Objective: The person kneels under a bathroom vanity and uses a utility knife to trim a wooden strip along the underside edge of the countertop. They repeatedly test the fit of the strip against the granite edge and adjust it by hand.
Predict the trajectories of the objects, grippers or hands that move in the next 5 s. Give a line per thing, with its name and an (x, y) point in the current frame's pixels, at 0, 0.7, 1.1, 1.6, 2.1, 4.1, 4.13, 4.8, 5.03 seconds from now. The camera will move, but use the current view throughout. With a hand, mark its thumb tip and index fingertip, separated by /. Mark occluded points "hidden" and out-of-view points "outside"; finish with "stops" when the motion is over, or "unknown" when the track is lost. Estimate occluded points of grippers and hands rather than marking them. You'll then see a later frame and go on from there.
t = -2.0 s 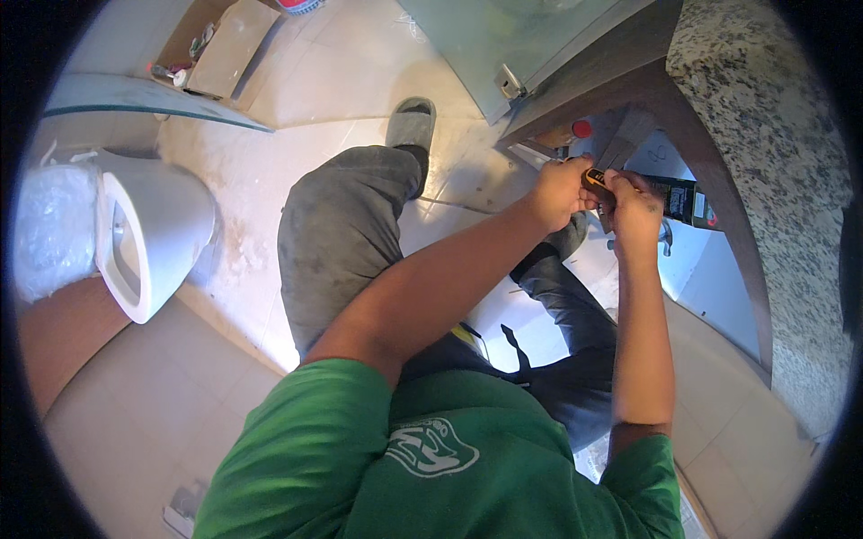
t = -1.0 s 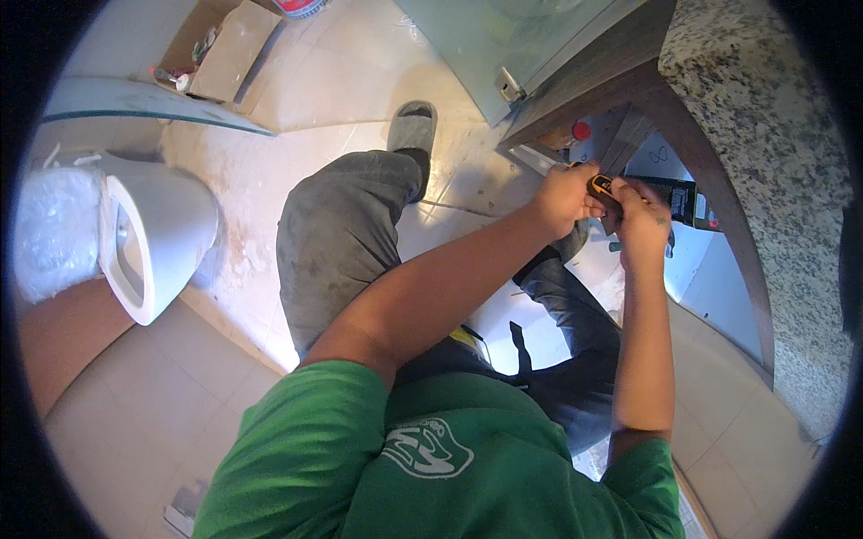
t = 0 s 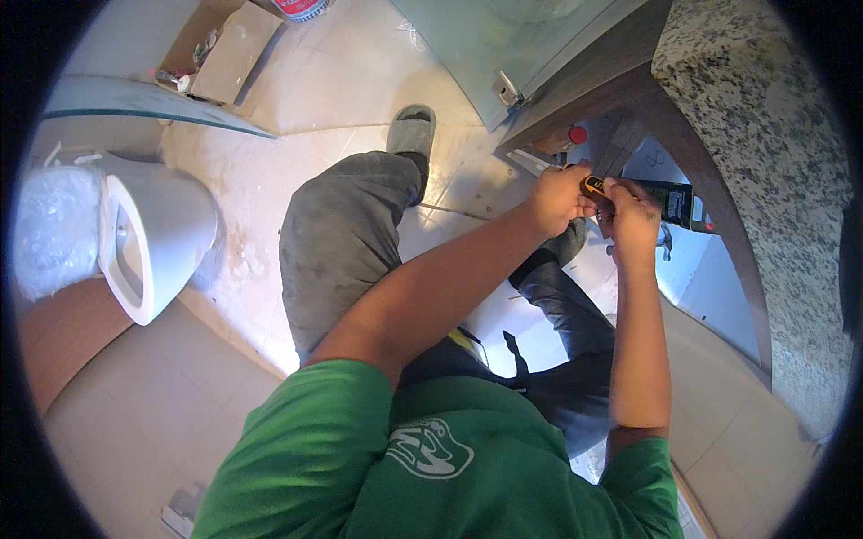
wood chisel with black and orange handle: (587, 183) (582, 181) (570, 181) (568, 180) (587, 197) (559, 279) (556, 278) (569, 270) (572, 271)
left hand: (583, 166)/(592, 180) (580, 162)/(588, 177) (572, 162)/(581, 177) (567, 162)/(575, 176) (585, 183)/(588, 210) (469, 177)/(493, 152) (467, 176)/(490, 150) (505, 144)/(466, 122) (483, 157)/(498, 122)
right hand: (606, 180)/(599, 183) (602, 177)/(596, 177) (591, 175)/(587, 179) (585, 180)/(580, 184) (609, 207)/(603, 207) (579, 295)/(577, 291) (577, 294)/(575, 290) (586, 285)/(579, 283) (592, 280)/(585, 279)

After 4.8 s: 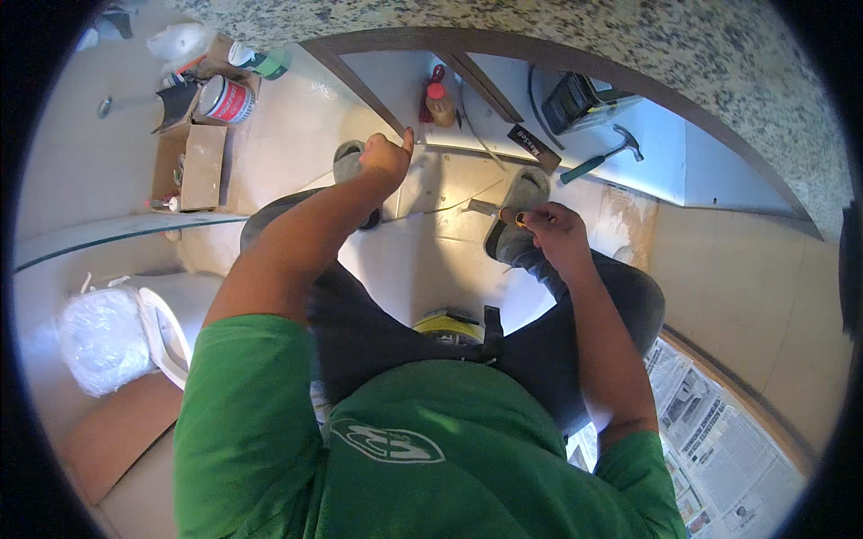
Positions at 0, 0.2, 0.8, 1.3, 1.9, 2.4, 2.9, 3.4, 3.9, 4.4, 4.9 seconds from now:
wood chisel with black and orange handle: (504, 214) (503, 213) (480, 206) (497, 222) (492, 228) (488, 241) (523, 238) (515, 222) (469, 141) (437, 119) (436, 117)
left hand: (408, 138)/(371, 138) (392, 158)/(391, 124) (553, 369)/(528, 357) (331, 469)/(319, 425) (379, 129)/(403, 151) (417, 173)/(423, 185) (412, 178)/(398, 190) (420, 226)/(406, 229) (422, 231)/(411, 221) (425, 230)/(419, 213) (427, 229)/(419, 211)
right hand: (527, 219)/(527, 222) (526, 212)/(526, 214) (518, 229)/(510, 230) (498, 250)/(510, 245) (504, 275)/(513, 244) (517, 280)/(518, 261) (538, 277)/(539, 263) (525, 263)/(526, 241) (508, 165)/(503, 138) (474, 130)/(472, 111) (463, 128)/(473, 113)

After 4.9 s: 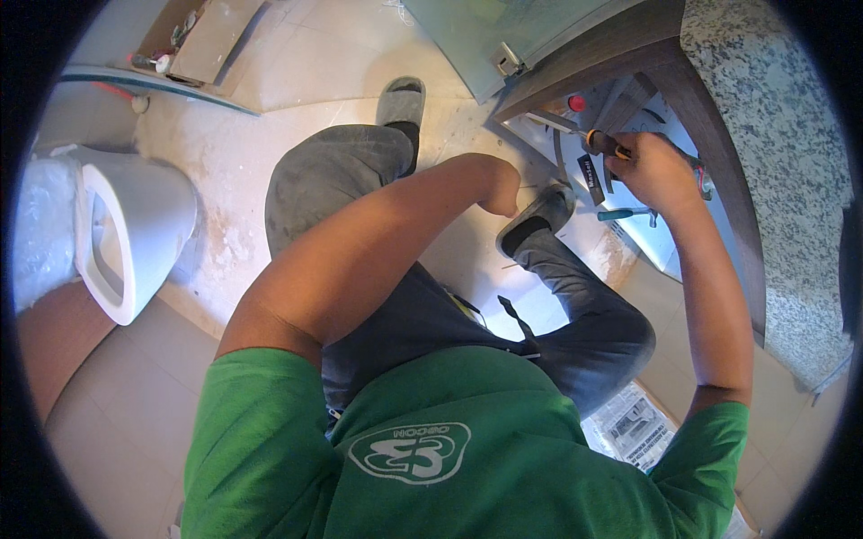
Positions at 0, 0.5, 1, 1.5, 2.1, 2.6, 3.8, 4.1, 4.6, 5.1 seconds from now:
wood chisel with black and orange handle: (588, 136) (584, 137) (579, 134) (570, 135) (578, 135) (561, 146) (615, 210) (618, 210) (590, 175) (581, 145)
left hand: (511, 219)/(497, 194) (513, 220)/(500, 195) (513, 220)/(502, 194) (515, 223)/(502, 196) (513, 223)/(500, 197) (509, 202)/(488, 192) (499, 124)/(483, 113) (501, 125)/(481, 118) (499, 144)/(493, 148) (564, 126)/(567, 134)
right hand: (614, 166)/(618, 155) (605, 163)/(612, 153) (606, 157)/(608, 143) (596, 158)/(605, 149) (600, 158)/(608, 149) (589, 171)/(588, 162) (638, 253)/(642, 230) (641, 255)/(646, 229) (615, 212)/(617, 184) (609, 173)/(607, 147)

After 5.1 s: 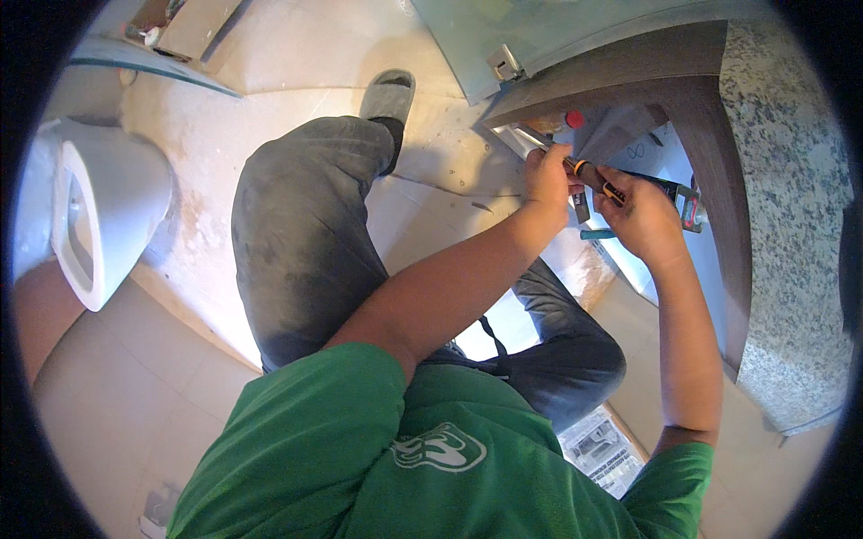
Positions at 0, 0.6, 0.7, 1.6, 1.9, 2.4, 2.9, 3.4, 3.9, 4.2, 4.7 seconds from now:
wood chisel with black and orange handle: (576, 166) (582, 162) (585, 160) (575, 160) (584, 164) (582, 161) (577, 160) (572, 158) (572, 157) (572, 160) (558, 157)
left hand: (560, 142)/(561, 150) (584, 142)/(567, 144) (586, 145)/(571, 145) (572, 140)/(568, 147) (580, 146)/(566, 149) (581, 144)/(568, 148) (574, 142)/(562, 147) (567, 141)/(564, 146) (564, 141)/(566, 144) stops
right hand: (602, 201)/(604, 172) (597, 189)/(599, 158) (601, 188)/(600, 160) (589, 177)/(585, 158) (598, 185)/(594, 162) (597, 182)/(594, 161) (594, 179)/(590, 158) (586, 177)/(585, 164) (581, 176)/(580, 161) (581, 180)/(576, 156) (573, 176)/(571, 156)

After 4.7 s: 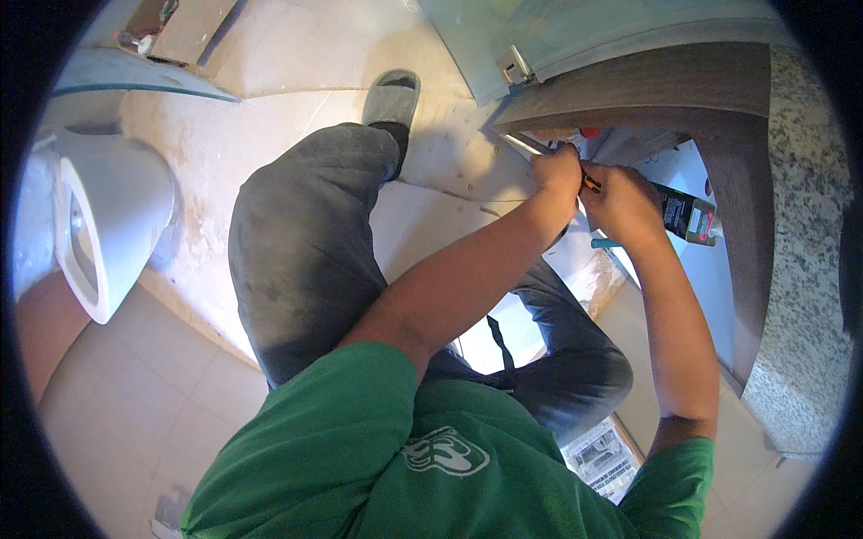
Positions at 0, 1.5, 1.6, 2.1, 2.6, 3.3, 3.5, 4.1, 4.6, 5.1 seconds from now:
wood chisel with black and orange handle: (569, 166) (572, 166) (565, 168) (568, 166) (561, 161) (567, 161) (597, 209) (566, 277) stops
left hand: (571, 147)/(574, 152) (563, 149)/(568, 155) (565, 149)/(569, 156) (559, 147)/(563, 154) (562, 143)/(564, 148) (562, 151)/(562, 156) (558, 199)/(559, 196) (496, 127)/(479, 128) (475, 151)/(461, 126) (478, 118)/(472, 125)
right hand: (586, 190)/(583, 167) (579, 191)/(579, 173) (578, 189)/(575, 171) (575, 185)/(573, 168) (573, 183)/(574, 171) (580, 190)/(583, 174) (614, 250)/(623, 221) (564, 313)/(578, 290) stops

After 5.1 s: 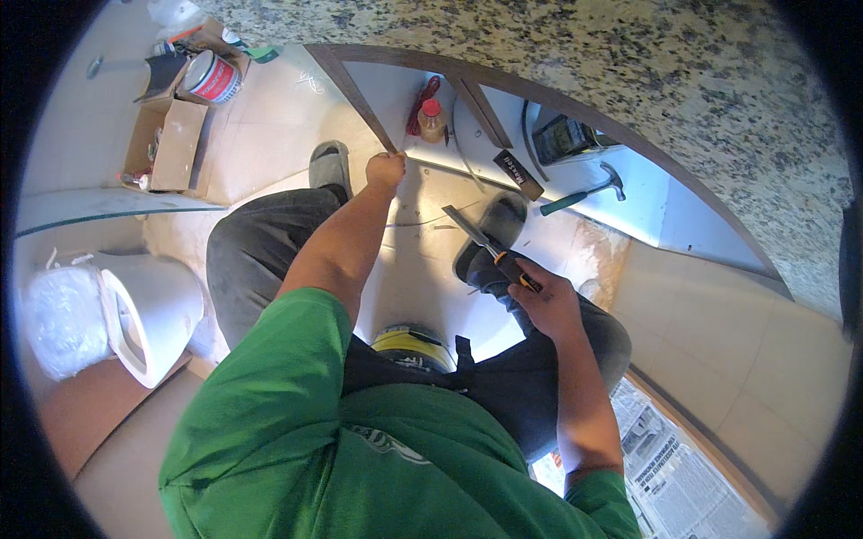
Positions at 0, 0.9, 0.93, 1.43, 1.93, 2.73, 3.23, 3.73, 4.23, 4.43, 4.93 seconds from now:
wood chisel with black and orange handle: (499, 256) (500, 255) (500, 255) (508, 246) (514, 234) (512, 248) (514, 259) (519, 263) (532, 266) (547, 310) (511, 302)
left hand: (402, 154)/(402, 161) (398, 148)/(380, 147) (398, 148)/(380, 147) (388, 118)/(369, 114) (359, 66)/(327, 73) (341, 171)/(338, 149) (356, 175)/(342, 186) (351, 177)/(349, 134) (332, 38)/(338, 26) (342, 14)/(345, 4) (357, 8)/outside
right hand: (513, 290)/(522, 263) (513, 289)/(523, 261) (514, 289)/(523, 261) (520, 279)/(528, 251) (520, 268)/(529, 247) (518, 275)/(528, 265) (525, 284)/(534, 273) (525, 287)/(537, 273) (528, 312)/(537, 303) (535, 347)/(543, 335) (507, 343)/(508, 319)

